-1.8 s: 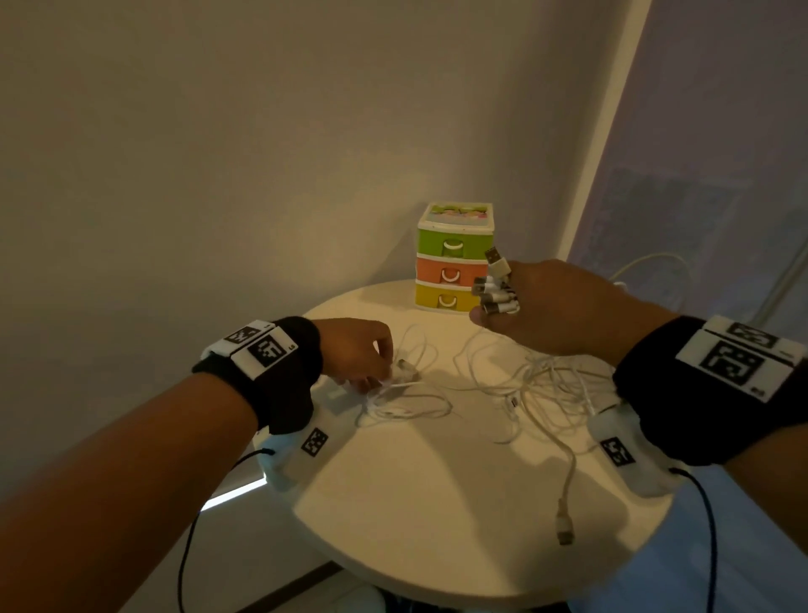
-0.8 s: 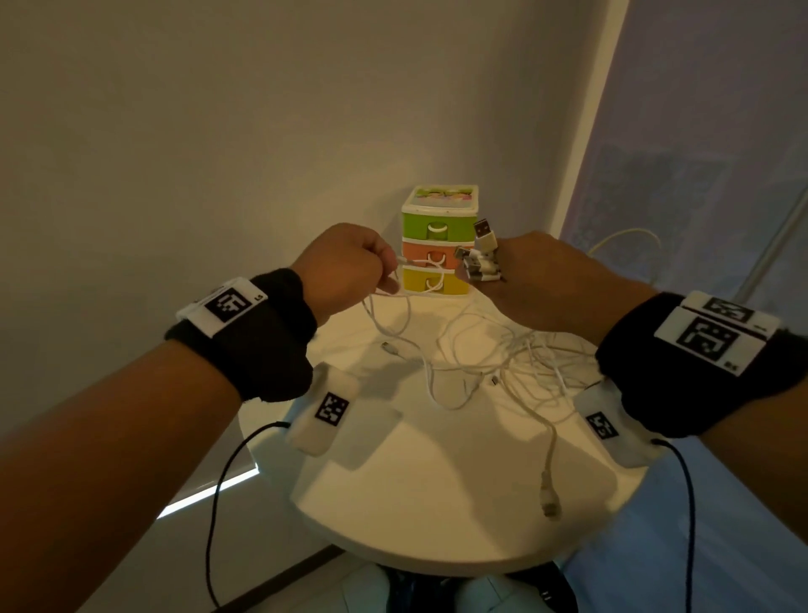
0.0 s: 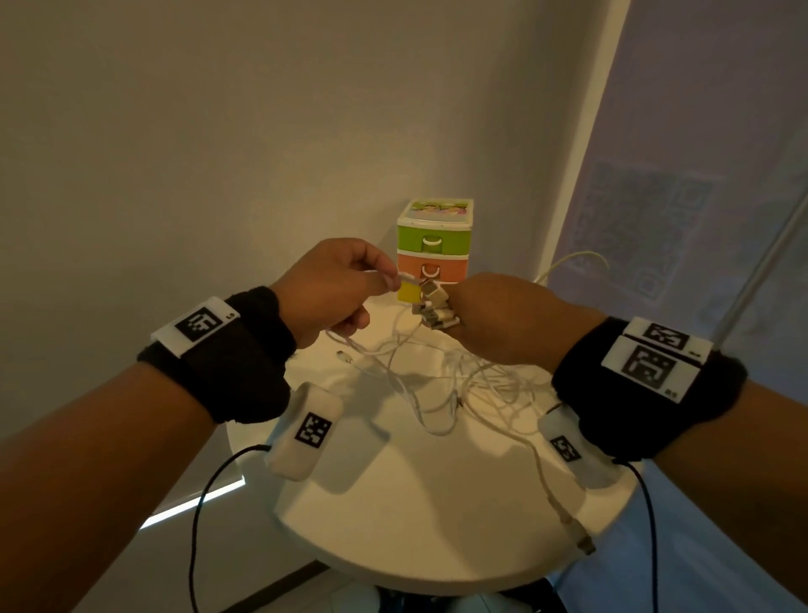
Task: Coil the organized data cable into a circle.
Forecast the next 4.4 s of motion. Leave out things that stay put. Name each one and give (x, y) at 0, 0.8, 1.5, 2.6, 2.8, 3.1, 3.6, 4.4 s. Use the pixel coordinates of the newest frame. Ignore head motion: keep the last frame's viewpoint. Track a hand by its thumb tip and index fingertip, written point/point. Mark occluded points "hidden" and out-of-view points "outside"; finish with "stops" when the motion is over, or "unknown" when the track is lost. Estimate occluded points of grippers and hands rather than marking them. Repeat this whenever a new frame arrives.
bundle of white data cables: (444, 335) (481, 275) (491, 258) (521, 220) (550, 214) (529, 241) (433, 306) (446, 275)
left hand: (389, 275)/(395, 275) (443, 277)/(442, 292) (430, 262)/(432, 291) (423, 269)/(427, 297) (418, 284)/(429, 302) (411, 287)/(405, 272) (412, 301)/(416, 262) (414, 256)/(403, 264)
right hand: (427, 314)/(435, 318) (475, 178)/(463, 197) (494, 249)/(482, 225) (532, 209)/(525, 203) (572, 214)/(562, 199) (557, 246)/(553, 231) (426, 299)/(423, 270) (435, 268)/(436, 262)

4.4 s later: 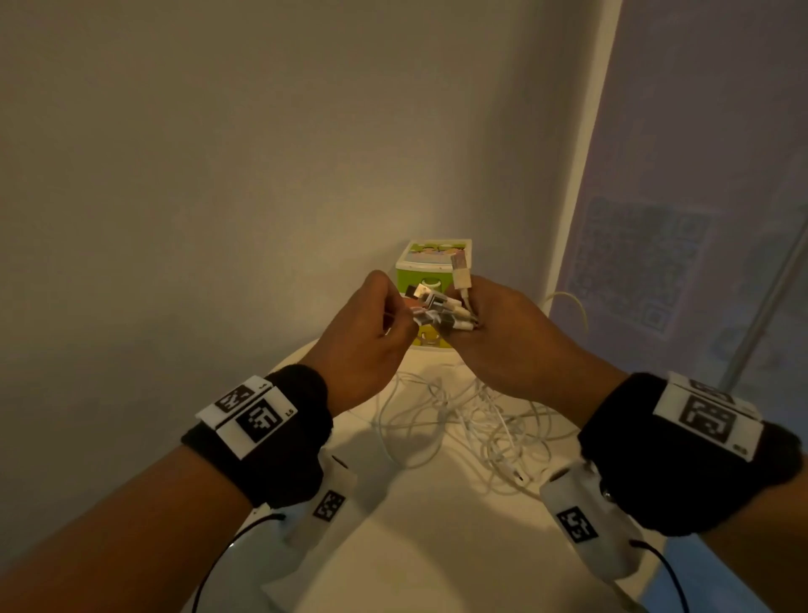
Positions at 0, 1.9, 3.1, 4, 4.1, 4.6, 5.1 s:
bundle of white data cables: (444, 322) (507, 308) (649, 216) (581, 292) (533, 308) (435, 390) (407, 391)
left hand: (411, 305)/(401, 313) (286, 335)/(264, 362) (377, 340)/(369, 349) (411, 320)/(418, 325) (424, 351)/(421, 363) (445, 285)/(436, 186) (398, 259)/(389, 246)
right hand: (433, 316)/(434, 309) (488, 244)/(484, 261) (697, 7)/(671, 51) (537, 141)/(527, 142) (491, 196)/(480, 198) (402, 291)/(406, 292) (340, 333)/(325, 258)

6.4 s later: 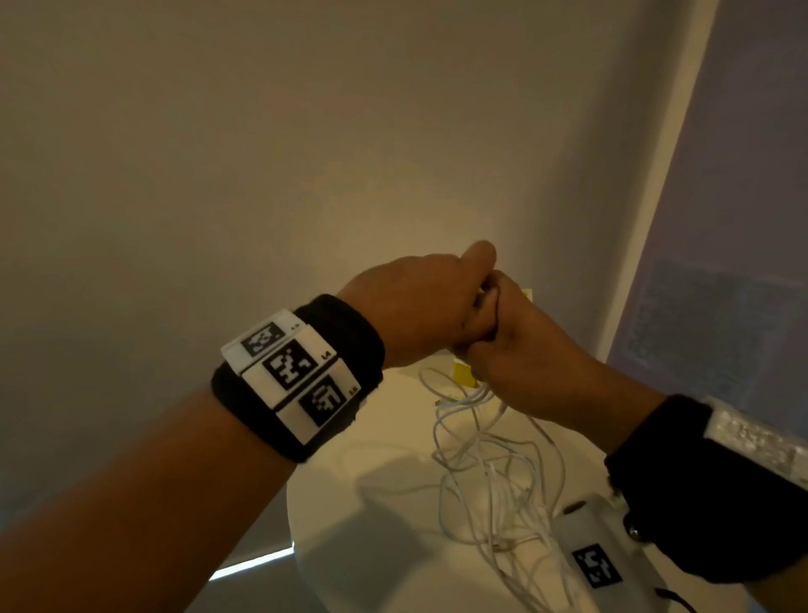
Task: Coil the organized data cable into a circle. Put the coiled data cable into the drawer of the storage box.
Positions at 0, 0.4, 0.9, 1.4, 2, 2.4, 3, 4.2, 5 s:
bundle of white data cables: (482, 430) (499, 387) (514, 322) (559, 330) (554, 321) (563, 322) (566, 271) (616, 348) (584, 339)
left hand: (504, 292)/(484, 281) (556, 300)/(494, 244) (537, 349)/(547, 367) (512, 322)/(496, 364) (534, 315)/(517, 356) (551, 288)/(524, 327) (537, 290)/(551, 324) (589, 352)/(565, 393) (568, 324)/(553, 294)
right hand: (452, 346)/(448, 297) (501, 227)/(498, 258) (546, 208)/(548, 240) (629, 202)/(642, 242) (551, 316)/(559, 309) (526, 323)/(533, 351) (582, 282)/(581, 297) (652, 253)/(654, 275) (540, 352)/(538, 373)

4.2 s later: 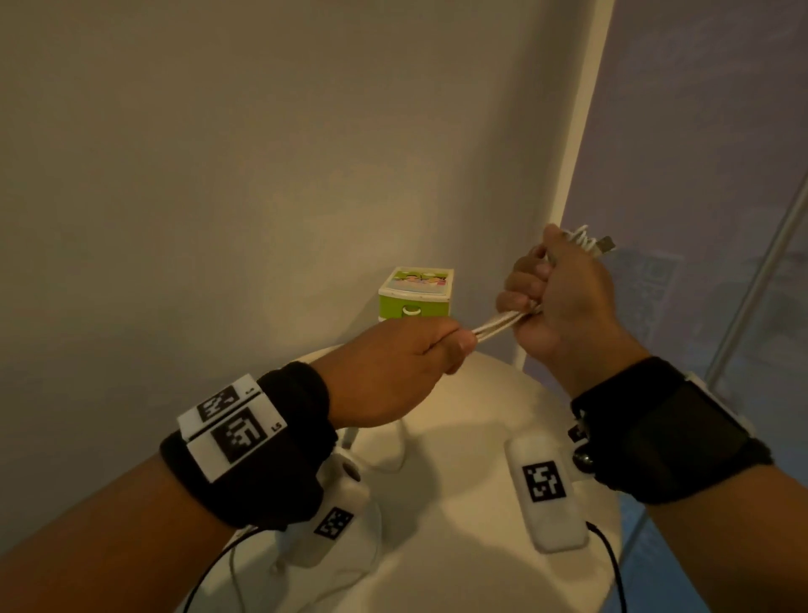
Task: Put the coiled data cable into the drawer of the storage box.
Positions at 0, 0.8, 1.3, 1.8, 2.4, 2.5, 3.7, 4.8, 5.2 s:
bundle of white data cables: (502, 324) (467, 317) (478, 277) (486, 269) (512, 270) (516, 265) (478, 282) (509, 289) (509, 275)
left hand: (472, 329)/(454, 370) (451, 302)/(440, 273) (424, 275)/(433, 290) (452, 269)/(466, 263) (464, 295)/(442, 263) (486, 331)/(450, 280) (415, 283)/(435, 293) (439, 342)/(448, 348) (417, 338)/(426, 348)
right hand: (538, 231)/(537, 252) (426, 332)/(424, 353) (455, 280)/(450, 306) (444, 242)/(421, 276) (463, 250)/(459, 277) (469, 244)/(462, 269) (447, 291)/(440, 311) (468, 280)/(462, 287) (462, 266)/(472, 286)

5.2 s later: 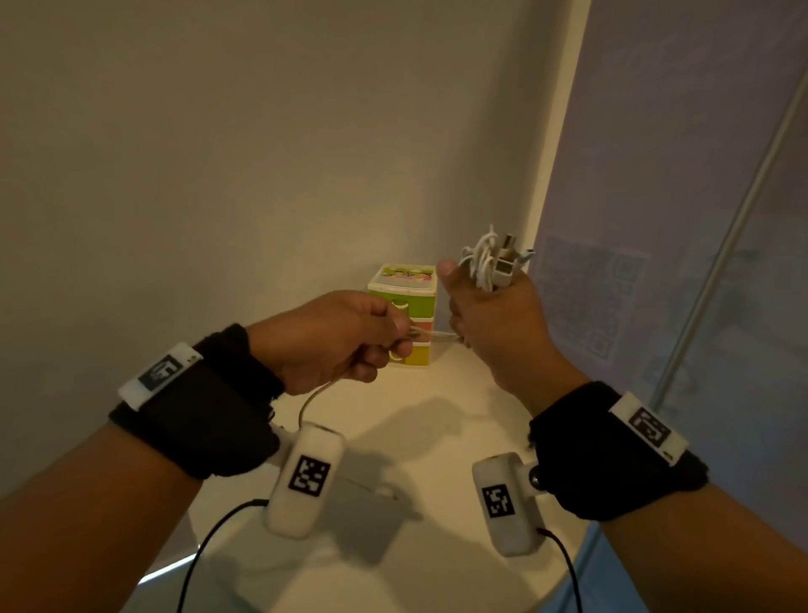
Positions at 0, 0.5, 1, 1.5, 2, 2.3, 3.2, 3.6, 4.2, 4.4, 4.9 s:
bundle of white data cables: (490, 268) (429, 310) (422, 343) (486, 287) (485, 293) (496, 294) (497, 295) (488, 321) (456, 312) (447, 309) (430, 305)
green plastic drawer: (409, 305) (409, 305) (409, 305) (409, 305) (409, 305) (409, 305) (409, 305) (409, 305) (409, 305) (409, 305) (355, 282)
left hand: (407, 327)/(415, 336) (393, 332)/(419, 339) (406, 342)/(425, 337) (400, 285)/(428, 271) (451, 275)/(463, 270) (464, 325)/(467, 310) (442, 305)/(443, 280) (468, 347)/(455, 320) (433, 328)/(449, 325) (425, 320)/(429, 340) (391, 301)/(398, 296)
right hand: (448, 260)/(457, 278) (383, 322)/(387, 306) (397, 363)/(389, 323) (452, 270)/(449, 298) (449, 258)/(417, 287) (454, 275)/(444, 289) (461, 269)/(445, 294) (454, 317)/(438, 310) (395, 372)/(391, 360) (385, 359)/(381, 350) (411, 314)/(402, 313)

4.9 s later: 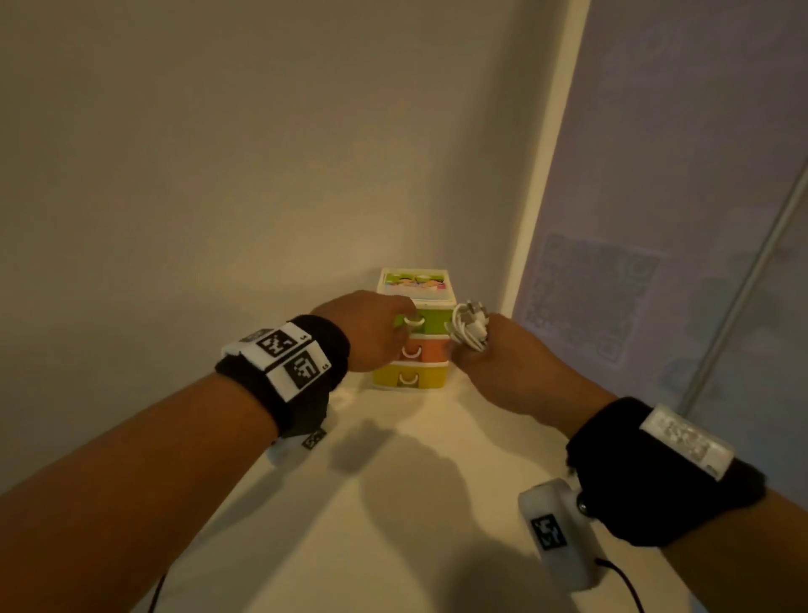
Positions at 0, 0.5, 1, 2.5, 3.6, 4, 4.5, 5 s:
bundle of white data cables: (468, 326) (503, 307) (415, 295) (404, 317) hidden hidden hidden hidden
green plastic drawer: (422, 321) (444, 335) (432, 362) (399, 356) (414, 336) (418, 324) stops
left hand: (415, 321)/(418, 313) (429, 344)/(419, 345) (408, 398)/(420, 386) (403, 344)/(411, 310) (405, 332)/(412, 336) (393, 349)/(405, 338) (407, 319)/(415, 311) (395, 321)/(408, 316)
right hand: (445, 339)/(432, 337) (477, 318)/(484, 333) (404, 310)/(411, 306) (390, 334)/(400, 330) (422, 337)/(418, 328) (422, 330)/(418, 313) stops

